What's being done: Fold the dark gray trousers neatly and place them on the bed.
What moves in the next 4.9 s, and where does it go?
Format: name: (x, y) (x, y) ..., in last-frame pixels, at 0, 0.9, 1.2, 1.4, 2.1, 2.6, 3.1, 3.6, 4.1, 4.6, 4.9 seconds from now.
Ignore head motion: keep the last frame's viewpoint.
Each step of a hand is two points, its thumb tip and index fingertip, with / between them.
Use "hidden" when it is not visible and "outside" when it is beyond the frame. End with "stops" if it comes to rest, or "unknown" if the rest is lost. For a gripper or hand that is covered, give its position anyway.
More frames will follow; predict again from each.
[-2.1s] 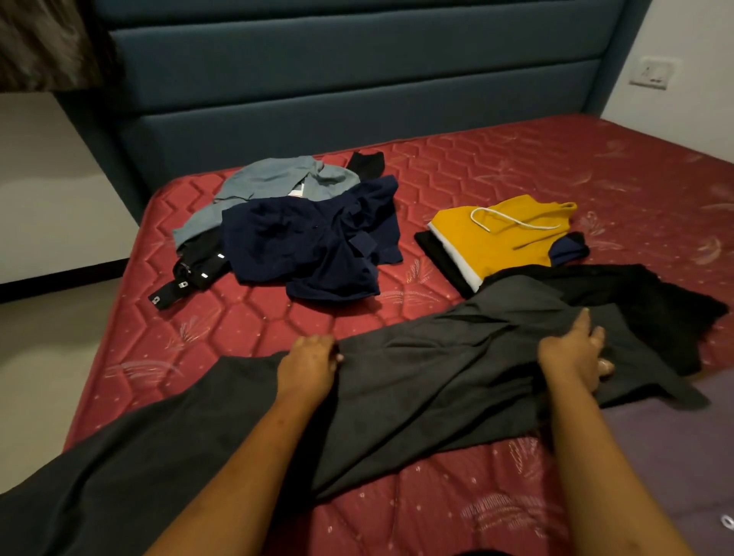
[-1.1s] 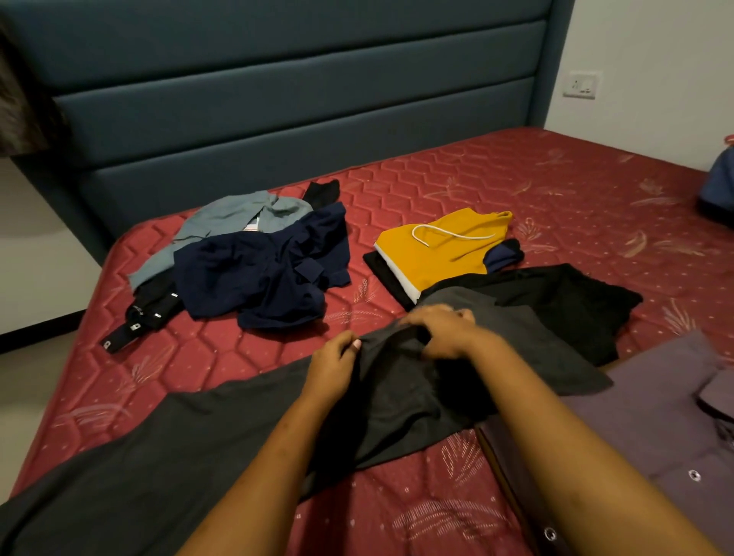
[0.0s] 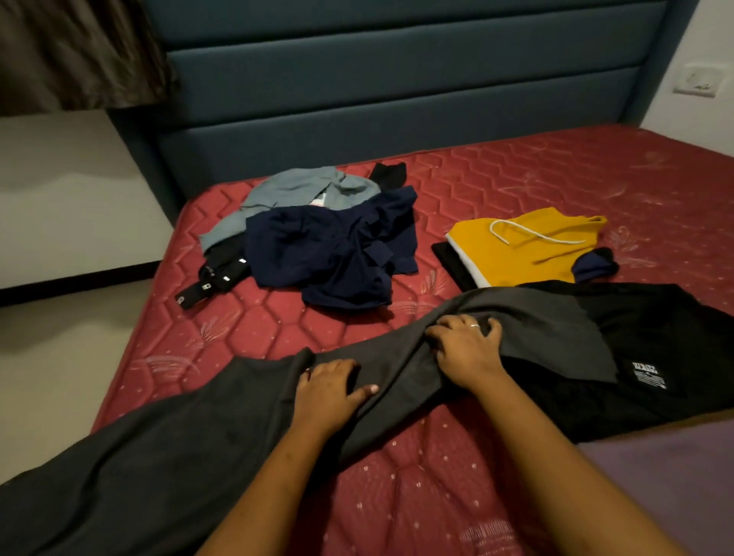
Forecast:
dark gray trousers: (281, 418) (287, 438) (270, 434) (241, 449) (266, 423) (262, 428) (212, 486) (251, 492) (290, 463) (285, 471) (240, 450)
left hand: (370, 387)/(352, 364) (124, 443)/(116, 445) (94, 429)/(82, 433) (133, 475)/(127, 450) (185, 527)/(203, 513) (107, 529)/(131, 486) (347, 451)/(324, 379) (366, 393)/(388, 345) (422, 485)/(446, 417) (415, 442)/(409, 410) (317, 415)/(323, 396)
right hand: (435, 352)/(422, 332) (273, 424)/(279, 410) (273, 354)/(268, 346) (245, 386)/(240, 361) (257, 492)/(257, 488) (411, 396)/(405, 390) (397, 396)/(386, 370) (478, 413)/(479, 388) (635, 372)/(649, 349) (596, 292)/(644, 244) (546, 208)/(587, 188)

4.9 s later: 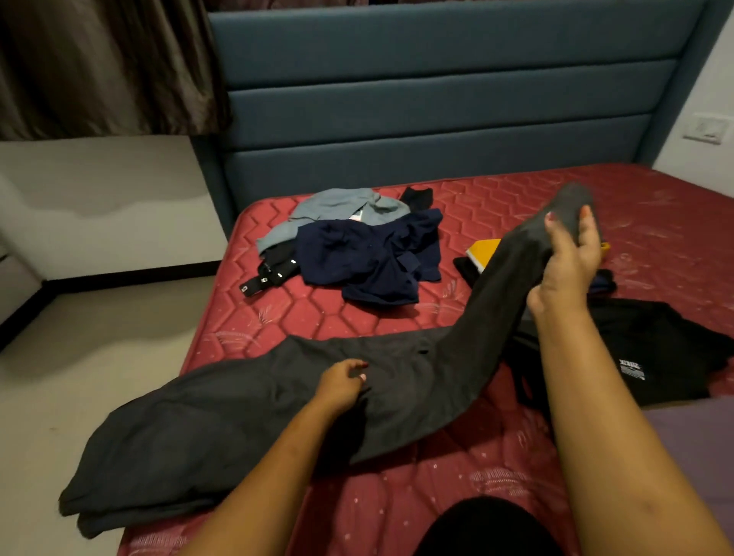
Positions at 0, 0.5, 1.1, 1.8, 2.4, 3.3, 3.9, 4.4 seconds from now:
dark gray trousers: (310, 390) (324, 387) (418, 379) (315, 390) (284, 403) (275, 401) (296, 387) (310, 380)
left hand: (361, 377)/(365, 366) (407, 368)/(402, 354) (408, 335)/(405, 309) (177, 366)/(214, 364) (156, 419)/(176, 376) (383, 350)/(365, 343) (376, 316)/(375, 318) (386, 333)/(387, 310)
right hand: (543, 225)/(575, 214) (530, 290)/(563, 256) (622, 349)/(675, 313) (253, 418)/(205, 394) (218, 437)/(168, 406) (385, 421)/(400, 387) (390, 402)/(391, 406) (461, 363)/(479, 334)

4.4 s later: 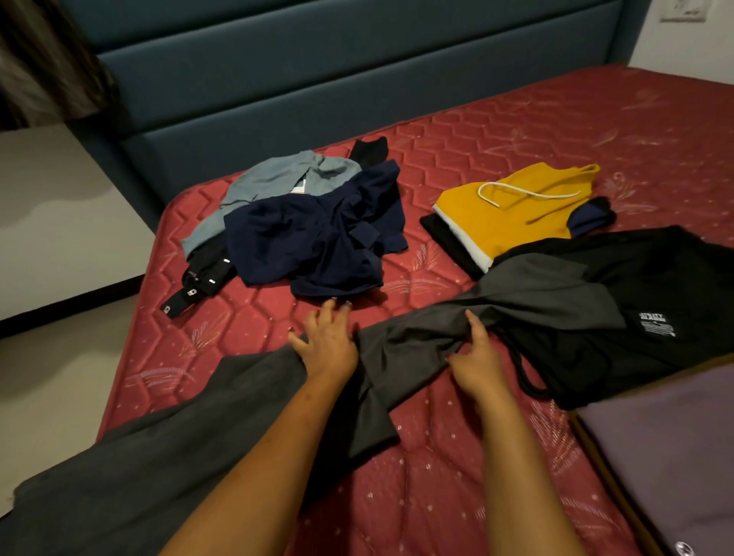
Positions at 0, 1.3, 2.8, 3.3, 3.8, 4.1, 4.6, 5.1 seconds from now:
dark gray trousers: (258, 418) (264, 426) (276, 435) (241, 449) (198, 483) (210, 480) (216, 477) (204, 489)
left hand: (348, 333)/(344, 303) (354, 435)/(354, 407) (424, 458)/(420, 413) (317, 388)/(320, 378) (271, 369)/(290, 361) (170, 415)/(224, 407) (153, 457)/(155, 422) (171, 459)/(152, 457)
right hand: (446, 354)/(463, 312) (517, 331)/(527, 278) (555, 352)/(634, 369) (534, 306)/(590, 317) (368, 324)/(380, 300) (277, 483)/(264, 478) (264, 526)/(209, 497) (253, 511)/(170, 541)

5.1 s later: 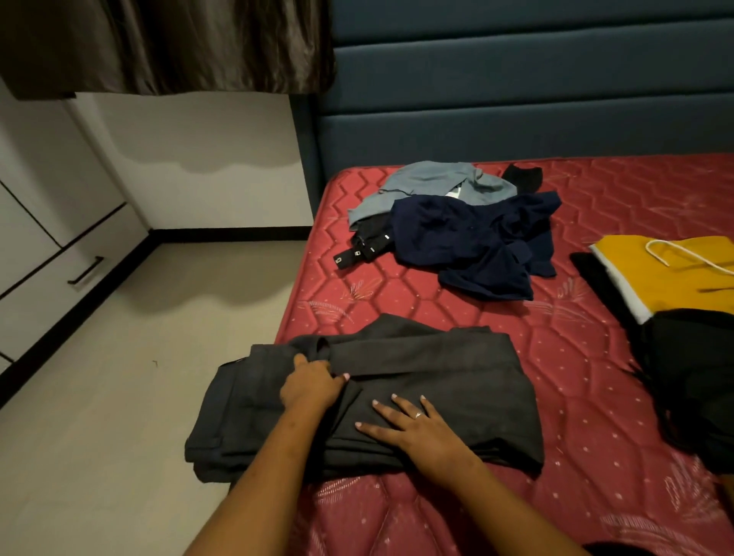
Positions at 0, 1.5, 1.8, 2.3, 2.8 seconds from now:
dark gray trousers: (367, 401) (357, 400) (358, 399) (411, 410) (417, 407)
left hand: (344, 370)/(323, 364) (405, 440)/(390, 371) (419, 415)/(394, 368) (353, 408)/(327, 367) (323, 422)/(319, 366)
right hand: (400, 434)/(358, 423) (488, 373)/(504, 351) (473, 381)/(495, 346) (560, 388)/(541, 347) (362, 469)/(337, 459)

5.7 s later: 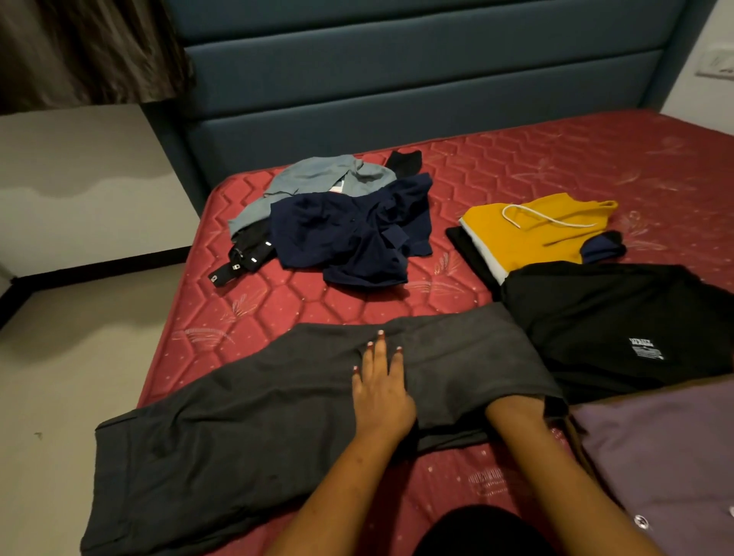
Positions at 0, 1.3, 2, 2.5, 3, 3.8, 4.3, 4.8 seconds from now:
dark gray trousers: (315, 413) (309, 416) (238, 431) (218, 438) (213, 442) (216, 448) (215, 446) (224, 445)
left hand: (407, 388)/(396, 344) (411, 411)/(376, 374) (61, 443)/(149, 409) (164, 448)/(163, 403) (236, 507)/(221, 439) (307, 457)/(325, 429) (334, 445)/(338, 425) (332, 458)/(345, 428)
right hand: (479, 381)/(493, 368) (509, 340)/(500, 321) (123, 481)/(123, 433) (205, 440)/(219, 396) (235, 466)/(247, 414) (339, 457)/(329, 443) (351, 464)/(349, 448) (352, 466)/(348, 455)

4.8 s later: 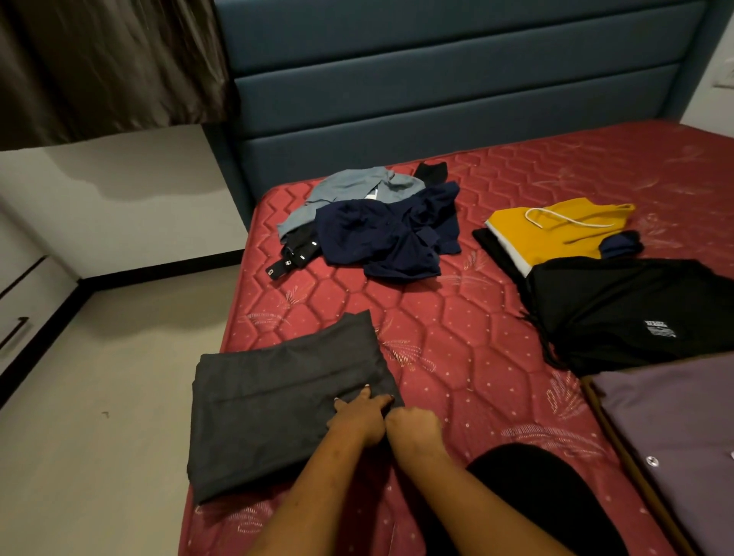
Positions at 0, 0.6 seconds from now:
left hand: (380, 418)/(389, 396) (396, 447)/(387, 393)
right hand: (401, 418)/(395, 413) (395, 438)/(405, 408)

